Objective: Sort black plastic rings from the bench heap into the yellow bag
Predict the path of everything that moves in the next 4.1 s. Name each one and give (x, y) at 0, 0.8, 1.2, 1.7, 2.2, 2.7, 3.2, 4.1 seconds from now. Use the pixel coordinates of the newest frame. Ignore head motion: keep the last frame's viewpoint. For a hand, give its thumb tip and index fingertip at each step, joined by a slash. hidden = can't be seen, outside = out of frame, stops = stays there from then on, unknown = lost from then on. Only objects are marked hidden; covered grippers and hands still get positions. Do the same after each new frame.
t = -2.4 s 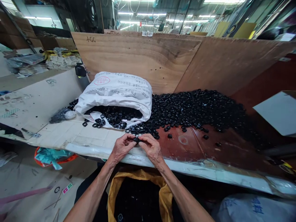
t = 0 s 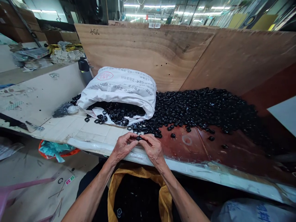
left hand: (138, 141)/(138, 137) (138, 142)/(139, 138) (138, 141)/(138, 137) (138, 144)/(139, 141) (136, 160)/(135, 159) (135, 140)/(141, 134) (134, 139)/(138, 134) (139, 142)/(140, 137)
right hand: (141, 140)/(139, 138) (142, 138)/(144, 148) (142, 139)/(141, 144) (141, 144)/(141, 144) (143, 155)/(145, 158) (143, 142)/(141, 141) (146, 142)/(144, 140) (145, 140)/(144, 137)

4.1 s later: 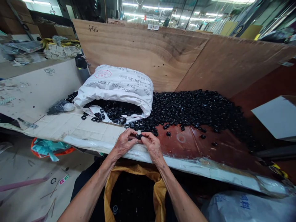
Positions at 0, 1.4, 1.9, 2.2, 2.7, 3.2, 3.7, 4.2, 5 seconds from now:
black plastic ring: (138, 136) (137, 134) (137, 137) (136, 135) (137, 137) (136, 137) (138, 137) (134, 166) hidden
right hand: (142, 137)/(141, 135) (139, 133)/(138, 138) (140, 137)/(139, 140) (140, 137)/(139, 141) (140, 138)/(139, 138) (140, 138)/(140, 141) (140, 140)/(138, 140) (137, 167)/(135, 167) (155, 152)/(155, 151)

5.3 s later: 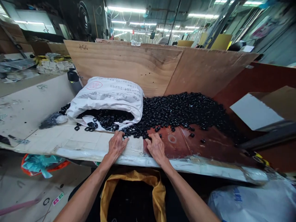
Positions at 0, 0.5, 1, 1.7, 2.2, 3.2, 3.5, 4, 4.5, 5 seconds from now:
black plastic ring: (125, 136) (130, 139) (130, 139) (131, 141) (130, 140) (130, 156) hidden hidden hidden hidden
black plastic ring: hidden hidden hidden hidden hidden hidden hidden hidden (124, 134) (130, 139)
left hand: (127, 138)/(125, 135) (129, 141)/(130, 138) (130, 141)/(130, 138) (131, 143)/(132, 140) (130, 142)/(130, 139) (127, 159)/(133, 154) (126, 162)/(129, 157) (123, 136)/(123, 134) (125, 137)/(124, 133) (128, 142)/(129, 138)
right hand: (149, 139)/(148, 137) (133, 142)/(131, 138) (132, 142)/(131, 139) (133, 137)/(132, 143) (133, 138)/(133, 145) (132, 154)/(134, 160) (137, 159)/(139, 164) (141, 139)/(140, 137) (136, 138)/(136, 135) (131, 141)/(131, 138)

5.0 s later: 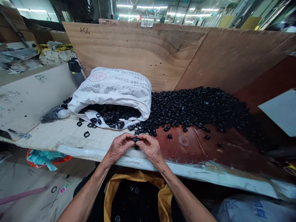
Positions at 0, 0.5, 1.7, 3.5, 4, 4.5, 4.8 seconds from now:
right hand: (137, 142)/(137, 138) (138, 141)/(137, 145) (137, 140)/(139, 147) (136, 141)/(133, 139) (138, 139)/(136, 143) stops

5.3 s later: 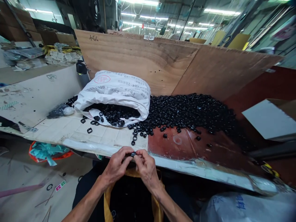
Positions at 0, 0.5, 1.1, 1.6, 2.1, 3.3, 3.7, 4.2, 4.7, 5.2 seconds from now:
black plastic ring: (133, 143) (133, 143) (141, 140) (138, 140) (137, 139) (136, 140) (136, 150) hidden hidden hidden
left hand: (130, 157)/(134, 153) (126, 143)/(128, 140) (135, 142)/(136, 137) (136, 140)/(136, 136) (137, 143)/(138, 139) (135, 142)/(136, 139) (134, 152)/(137, 150) (135, 137)/(134, 132) (132, 137)/(135, 132) (134, 140)/(135, 134)
right hand: (135, 155)/(134, 157) (133, 145)/(133, 142) (140, 141)/(140, 137) (140, 142)/(139, 139) (139, 141)/(139, 139) (139, 142)/(138, 143) (138, 152)/(137, 150) (145, 138)/(144, 133) (145, 135)/(144, 133) (139, 138)/(137, 136)

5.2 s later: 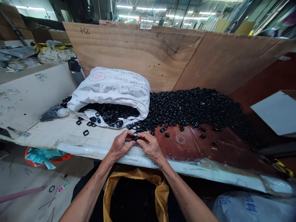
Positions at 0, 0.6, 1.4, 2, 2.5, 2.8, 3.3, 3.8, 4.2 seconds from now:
black plastic ring: (135, 138) (136, 138) (135, 138) (138, 147) hidden hidden hidden hidden hidden
left hand: (134, 142)/(134, 136) (135, 141)/(137, 137) (134, 140)/(135, 136) (133, 152)/(137, 150) (137, 136)/(137, 133) stops
right hand: (139, 140)/(137, 137) (139, 139)/(136, 138) (138, 140)/(139, 144) (138, 151)/(137, 151) (143, 136)/(142, 134) (142, 135)/(138, 131) (141, 134)/(138, 132) (141, 133)/(139, 132) (141, 133)/(139, 135)

